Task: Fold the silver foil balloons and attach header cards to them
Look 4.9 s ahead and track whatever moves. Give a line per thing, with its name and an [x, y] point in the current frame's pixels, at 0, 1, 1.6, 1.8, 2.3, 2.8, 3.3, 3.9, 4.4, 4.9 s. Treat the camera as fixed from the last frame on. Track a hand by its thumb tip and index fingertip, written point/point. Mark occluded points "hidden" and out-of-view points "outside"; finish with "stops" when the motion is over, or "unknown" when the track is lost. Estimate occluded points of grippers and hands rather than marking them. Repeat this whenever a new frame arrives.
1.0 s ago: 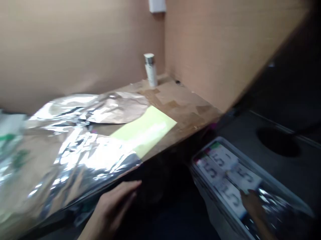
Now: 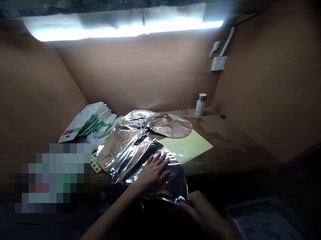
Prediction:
silver foil balloon: [143, 153] [141, 145] [141, 141] [143, 142] [141, 139] [139, 140] [141, 142] [141, 143] [143, 141] [137, 151]
left hand: [170, 173]/[171, 160] [154, 140]/[158, 136] [179, 144]/[180, 144] [177, 144]/[177, 145] [181, 116]/[178, 119] [177, 116]/[173, 117] [161, 114]/[161, 116] [168, 112]/[164, 118] [110, 100]/[112, 101] [104, 147]/[106, 146]
right hand: [181, 206]/[189, 214] [177, 134]/[175, 135] [188, 123]/[191, 122] [185, 117]/[187, 118] [176, 122]/[181, 123] [172, 117]/[176, 121] [187, 113]/[189, 116] [164, 116]/[166, 120] unknown

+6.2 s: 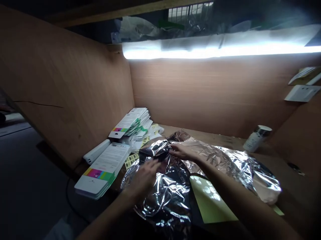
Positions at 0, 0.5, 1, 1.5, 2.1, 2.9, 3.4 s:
silver foil balloon: [163, 183] [159, 179] [185, 155] [177, 159] [166, 156] [186, 163] [193, 168]
left hand: [157, 172]/[163, 162] [160, 139]/[158, 136] [165, 109]/[163, 109] [160, 124]/[167, 113] [157, 122]/[160, 109] [190, 165]/[192, 150] [189, 164]/[192, 154]
right hand: [168, 153]/[169, 154] [180, 160]/[182, 161] unknown

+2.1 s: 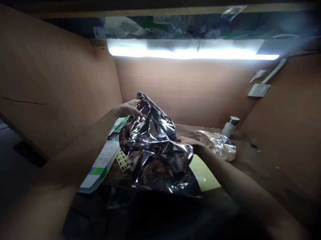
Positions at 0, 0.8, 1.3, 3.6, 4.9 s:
silver foil balloon: [155, 147] [174, 152] [180, 156] [153, 156] [166, 136]
left hand: [146, 117]/[148, 106] [177, 154]/[179, 141] [176, 153]/[179, 144] [125, 135]/[120, 138] [138, 105]/[138, 100]
right hand: [175, 149]/[174, 148] [181, 124]/[183, 125] [211, 193]/[210, 190] unknown

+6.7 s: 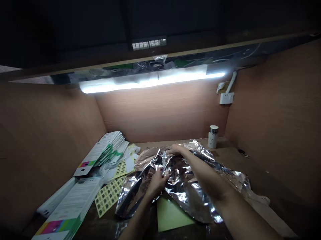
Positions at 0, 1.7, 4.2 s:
silver foil balloon: hidden [169, 180] [158, 171]

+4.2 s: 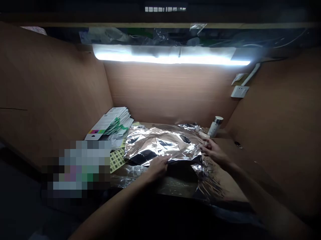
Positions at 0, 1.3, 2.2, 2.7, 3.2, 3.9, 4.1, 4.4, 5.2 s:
silver foil balloon: [163, 147] [158, 160] [160, 178] [154, 158] [160, 157] [158, 147] [166, 162] [166, 181] [165, 168]
left hand: [166, 164]/[173, 157] [145, 165]/[142, 177] [137, 194]/[145, 184] [148, 161]/[143, 162] [157, 171]/[157, 155] [151, 146]/[154, 139] [154, 172]/[161, 166] [151, 191]/[158, 188] [160, 173]/[154, 174]
right hand: [203, 152]/[203, 141] [184, 155]/[182, 158] [180, 194]/[175, 193] [161, 154]/[161, 145] [160, 159]/[164, 150] [167, 144]/[165, 146] [169, 182]/[165, 179] [182, 203]/[175, 201] [178, 165]/[181, 165]

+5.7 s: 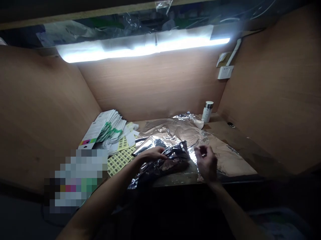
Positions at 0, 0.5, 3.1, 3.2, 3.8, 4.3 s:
silver foil balloon: [163, 163] [174, 171] [163, 176] [171, 172] [206, 182] [189, 198]
white printed header card: hidden hidden hidden [157, 191] [157, 161] [157, 154]
left hand: [171, 159]/[167, 159] [171, 171]/[172, 166] unknown
right hand: [189, 150]/[193, 147] [183, 169]/[179, 164] [168, 164]/[166, 169] [177, 158]/[174, 159] [197, 164]/[183, 167] [187, 180]/[187, 189]

